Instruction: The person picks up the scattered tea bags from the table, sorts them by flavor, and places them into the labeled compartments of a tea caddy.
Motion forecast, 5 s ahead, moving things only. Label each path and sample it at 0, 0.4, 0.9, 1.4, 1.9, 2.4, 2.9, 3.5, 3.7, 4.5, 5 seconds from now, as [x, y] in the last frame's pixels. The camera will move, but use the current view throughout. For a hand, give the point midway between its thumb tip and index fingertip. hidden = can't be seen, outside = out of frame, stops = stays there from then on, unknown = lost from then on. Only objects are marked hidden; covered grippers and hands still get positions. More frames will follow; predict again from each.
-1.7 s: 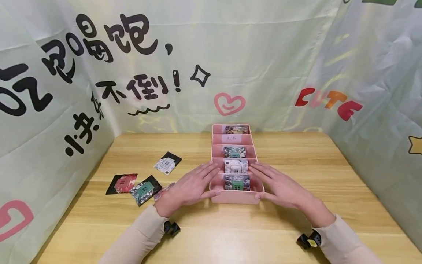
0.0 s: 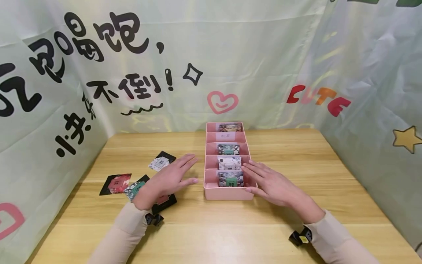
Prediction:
red and black tea bag: [164, 201] [164, 201] [164, 201] [164, 201] [165, 194] [164, 197] [167, 187] [167, 181] [167, 180] [166, 178] [167, 169]
left hand: [201, 170] [194, 181] [181, 190] [170, 194] [168, 196] [167, 195] [171, 185] [169, 176] [168, 175] [166, 175] [165, 166]

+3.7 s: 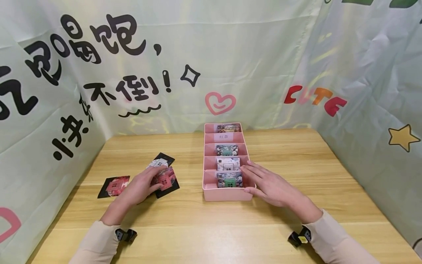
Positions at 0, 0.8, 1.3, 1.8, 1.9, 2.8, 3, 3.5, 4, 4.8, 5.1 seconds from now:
red and black tea bag: [166, 182] [165, 179] [165, 171] [172, 164] [173, 163] [190, 142] [194, 139] [203, 135] [211, 130] [219, 132] [222, 135]
left hand: [167, 176] [165, 176] [163, 168] [171, 159] [172, 157] [187, 136] [192, 133] [201, 128] [208, 123] [217, 126] [220, 129]

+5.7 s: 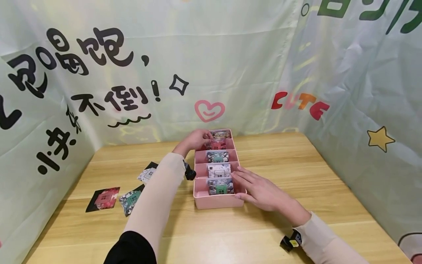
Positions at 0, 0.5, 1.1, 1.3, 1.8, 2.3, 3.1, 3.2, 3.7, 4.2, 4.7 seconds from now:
left hand: [215, 141] [214, 142] [211, 140] [209, 140] [197, 143] [184, 149] [163, 163] [161, 164] [156, 169] [153, 172] [151, 175]

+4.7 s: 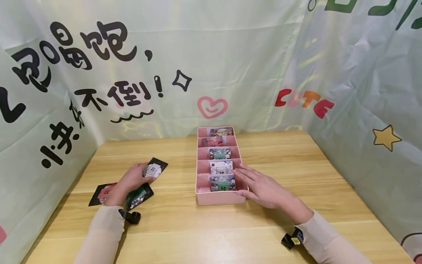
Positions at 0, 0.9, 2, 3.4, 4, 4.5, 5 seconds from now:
white and black tea bag: [154, 169] [155, 170] [158, 171] [159, 165] [160, 161] [159, 158] [163, 153]
left hand: [154, 171] [154, 173] [158, 172] [161, 163] [161, 160] [159, 155] [165, 148]

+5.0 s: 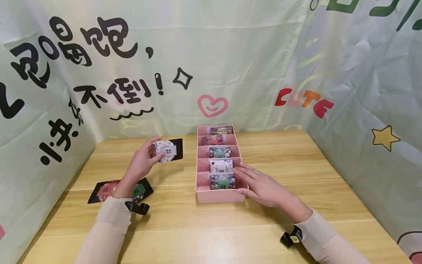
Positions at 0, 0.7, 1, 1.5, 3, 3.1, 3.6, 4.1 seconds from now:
white and black tea bag: [168, 150] [186, 145] [194, 144] [205, 145] [220, 160] [220, 160] [222, 163] [221, 166]
left hand: [166, 146] [183, 141] [191, 139] [205, 138] [227, 154] [228, 155] stops

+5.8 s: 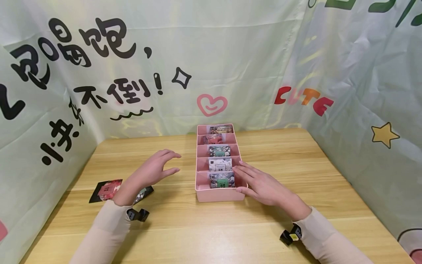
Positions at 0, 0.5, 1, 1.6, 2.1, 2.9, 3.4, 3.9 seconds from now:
left hand: [183, 164] [175, 169] [163, 174] [153, 183] [149, 187] [140, 189] [140, 186] [138, 183]

